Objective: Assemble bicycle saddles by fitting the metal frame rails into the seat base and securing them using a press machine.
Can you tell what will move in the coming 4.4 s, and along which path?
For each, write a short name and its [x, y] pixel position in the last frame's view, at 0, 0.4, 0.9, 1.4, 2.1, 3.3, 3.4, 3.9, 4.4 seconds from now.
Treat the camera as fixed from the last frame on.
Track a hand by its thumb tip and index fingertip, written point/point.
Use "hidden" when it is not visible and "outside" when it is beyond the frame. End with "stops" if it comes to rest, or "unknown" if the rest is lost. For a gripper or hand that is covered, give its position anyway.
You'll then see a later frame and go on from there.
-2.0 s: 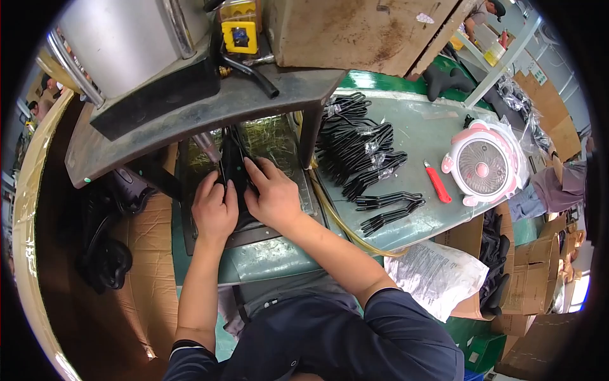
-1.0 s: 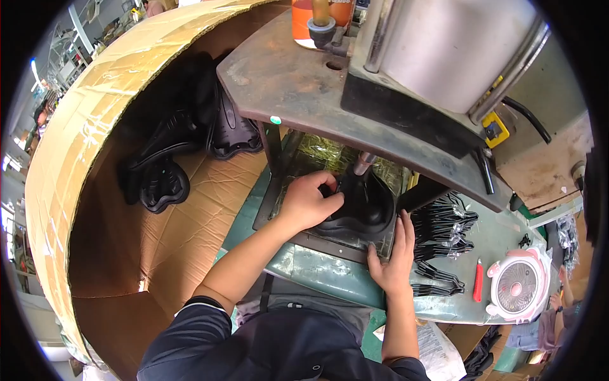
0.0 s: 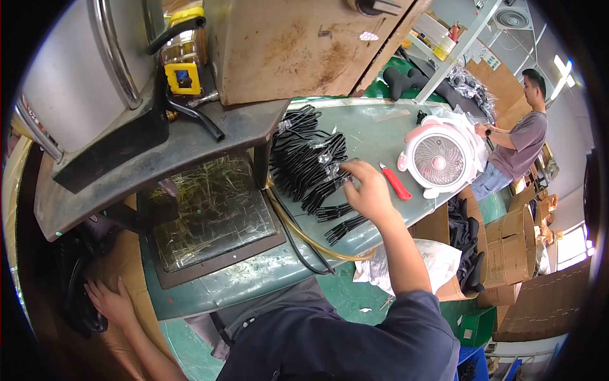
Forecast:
black bicycle saddle: [86, 312] [82, 305] [157, 305] [184, 268] [186, 274] [194, 276] [195, 273] [192, 298] [193, 302]
black metal saddle rail: hidden [341, 209] [345, 204] [318, 227] [221, 279] [225, 286] [223, 286] [224, 283] [219, 268]
left hand: [107, 281]/[89, 278] [94, 305]/[79, 299] [174, 344]/[156, 340] [194, 278]/[169, 259] [165, 273]/[163, 266] [171, 269]/[182, 265] [169, 268]/[180, 264] [185, 265]/[192, 263] [217, 278]/[204, 270]
right hand: [347, 183]/[341, 165] [375, 214]/[357, 196] [370, 196]/[356, 182] [328, 241]/[323, 216] [227, 271]/[215, 266] [228, 281]/[218, 276] [228, 277]/[217, 274] [225, 275]/[216, 273] [220, 268]/[210, 259]

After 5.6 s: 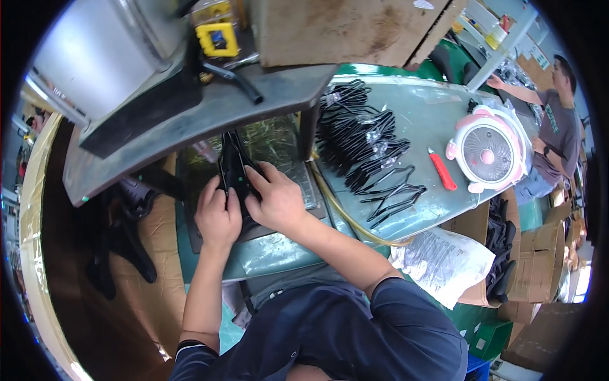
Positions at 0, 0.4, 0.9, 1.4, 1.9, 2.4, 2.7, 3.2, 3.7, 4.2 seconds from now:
black bicycle saddle: [238, 186] [241, 199] [250, 201] [242, 184] [236, 174] [242, 190] [324, 233] [414, 62] stops
black bicycle saddle: [128, 243] [128, 243] [128, 243] [128, 243] [128, 243] [128, 243] [128, 243] [131, 239] [173, 245] [234, 229]
black metal saddle rail: [234, 167] [237, 183] [246, 185] [238, 169] [233, 156] [235, 175] hidden hidden hidden hidden
black metal saddle rail: [395, 206] [395, 206] [395, 206] [395, 206] [395, 206] [395, 206] [395, 206] [395, 206] [395, 206] [416, 204]
left hand: [232, 192]/[227, 191] [232, 211]/[229, 209] [241, 222]/[238, 217] [237, 198]/[232, 200] [228, 177]/[220, 176] [226, 192]/[215, 179] [252, 229]/[255, 223] [154, 261]/[134, 251] [178, 258]/[164, 228] [250, 234]/[230, 205]
right hand: [253, 196]/[250, 169] [247, 208]/[257, 189] [253, 204]/[259, 195] [255, 198]/[256, 178] [243, 175]/[249, 150] [257, 183]/[265, 152] [321, 203]/[319, 176] [389, 108]/[389, 103] [416, 207]/[403, 180] [439, 208]/[432, 190]

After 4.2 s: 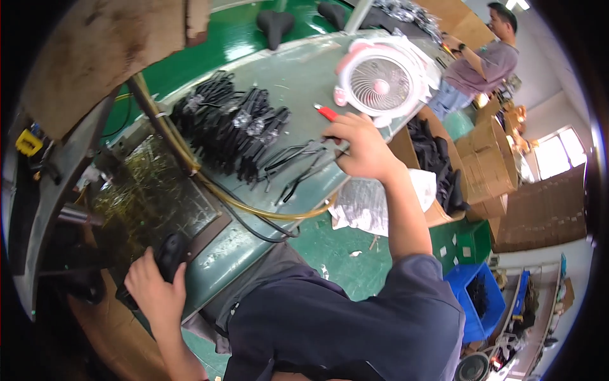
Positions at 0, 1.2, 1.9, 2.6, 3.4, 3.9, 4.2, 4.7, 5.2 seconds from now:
black bicycle saddle: [160, 271] [186, 268] [185, 269] [139, 214] [257, 226] [268, 29] stops
black bicycle saddle: [97, 367] [97, 367] [97, 367] [97, 367] [97, 367] [87, 351] [82, 340] [128, 321] [156, 303]
black metal saddle rail: [312, 167] [191, 277] [181, 272] [123, 201] hidden hidden hidden hidden hidden
black metal saddle rail: hidden [303, 169] [303, 169] [303, 169] [303, 169] [303, 169] [303, 169] [300, 172] [266, 200]
left hand: [176, 269]/[145, 251] [138, 284]/[139, 270] [164, 279]/[147, 267] [135, 227]/[133, 236] [165, 262]/[161, 247] [79, 337]/[68, 342] [87, 341]/[77, 341] [142, 296]/[125, 290] [132, 309]/[120, 307]
right hand: [344, 158]/[326, 144] [191, 267]/[179, 267] [171, 268]/[161, 264] [149, 220]/[132, 192] [217, 206]/[202, 184] [244, 42]/[252, 42] [314, 131]/[294, 118] [315, 182]/[307, 157] [276, 212]/[268, 185]

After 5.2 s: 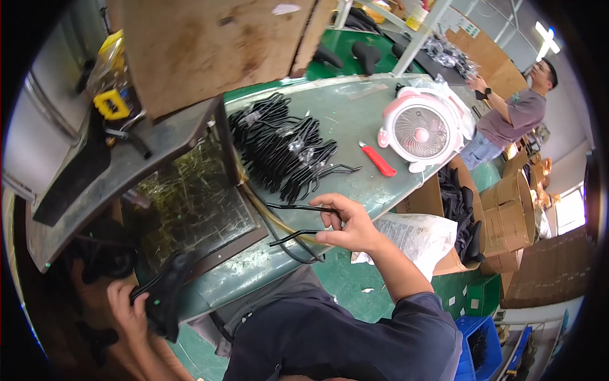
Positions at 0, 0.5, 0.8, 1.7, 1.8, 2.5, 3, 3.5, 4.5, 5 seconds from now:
black bicycle saddle: [167, 293] [220, 263] [220, 265] [219, 270] [218, 269] [170, 213] [192, 217] [306, 176] hidden hidden
black bicycle saddle: [97, 340] [97, 340] [97, 340] [97, 340] [97, 340] [97, 340] [97, 340] [97, 340] [103, 323] [185, 272]
black metal saddle rail: [304, 221] [234, 271] [227, 272] [217, 275] [216, 271] [162, 192] [185, 202] hidden hidden hidden
left hand: [144, 293]/[131, 287] [187, 261]/[175, 251] [167, 266]/[171, 253] [177, 265]/[174, 253] [188, 267]/[178, 253] [168, 218]/[164, 226] [185, 222]/[166, 212] [171, 266]/[172, 253] [115, 331]/[104, 317] [221, 274]/[209, 246]
right hand: [312, 234]/[310, 208] [249, 260]/[238, 253] [237, 265]/[228, 258] [211, 264]/[204, 262] [208, 259]/[201, 253] [178, 209]/[174, 185] [194, 202]/[197, 176] [272, 204]/[275, 183] [315, 151]/[320, 120] [330, 174]/[322, 148]

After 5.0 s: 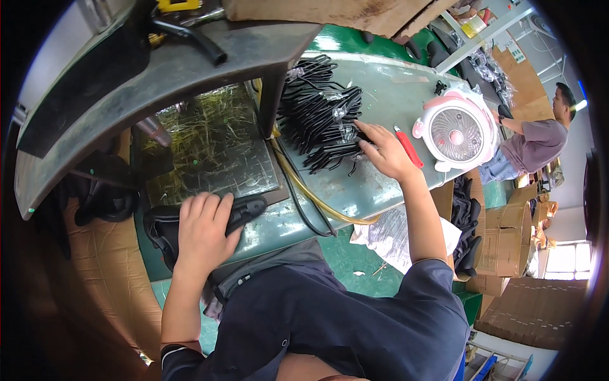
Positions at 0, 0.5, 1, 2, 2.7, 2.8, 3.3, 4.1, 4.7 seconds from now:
black bicycle saddle: [195, 224] [200, 222] [232, 216] [222, 226] [221, 227] [221, 215] [196, 160] [194, 159] [315, 222]
black metal saddle rail: [350, 162] [368, 169] [359, 177] [234, 234] [228, 230] [225, 211] [193, 138] [189, 147] hidden
left hand: [232, 231]/[226, 198] [185, 216]/[170, 195] [210, 207]/[196, 192] [173, 213]/[181, 200] [198, 216]/[186, 200] [204, 215]/[184, 203] [194, 180]/[187, 187] [188, 166]/[165, 158] [200, 213]/[202, 192]
right hand: [363, 150]/[360, 122] [389, 174]/[391, 147] [365, 201]/[364, 167] [242, 226]/[221, 224] [230, 219]/[215, 216] [224, 197]/[206, 180] [216, 176]/[210, 151] [193, 163]/[217, 114] [298, 194]/[307, 155]

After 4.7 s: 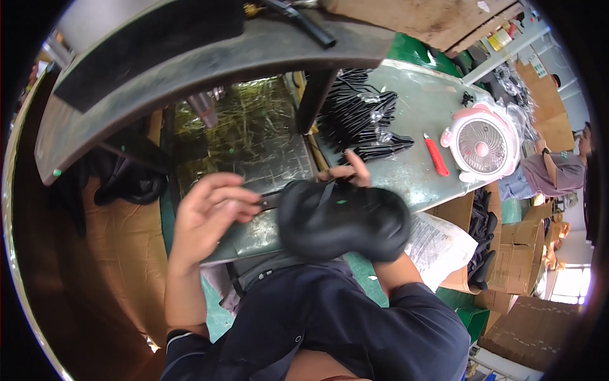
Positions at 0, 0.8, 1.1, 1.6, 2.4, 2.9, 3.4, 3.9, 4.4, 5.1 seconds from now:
black bicycle saddle: [343, 221] [419, 46] stops
black bicycle saddle: [131, 183] [127, 187] [128, 186] [206, 243] [246, 213] [251, 218] [259, 217] [219, 135] [227, 149] [402, 80]
black metal saddle rail: hidden hidden [354, 102] [381, 141] [258, 227] [258, 228] [261, 220] [219, 115] [228, 134] hidden
left hand: [234, 203]/[236, 182] [119, 183]/[130, 190] [126, 193]/[130, 191] [172, 254]/[175, 232] [197, 200]/[200, 188] [200, 201]/[210, 190] [232, 213]/[229, 194] [218, 153]/[211, 162] [217, 160]/[200, 146] [225, 197]/[229, 185]
right hand: [330, 191]/[342, 153] [373, 109]/[372, 105] [366, 120]/[368, 120] [395, 148]/[390, 135] [276, 222]/[267, 213] [262, 222]/[252, 215] [253, 210]/[244, 201] [241, 156]/[237, 123] [232, 153]/[255, 113] [394, 105]/[393, 98]

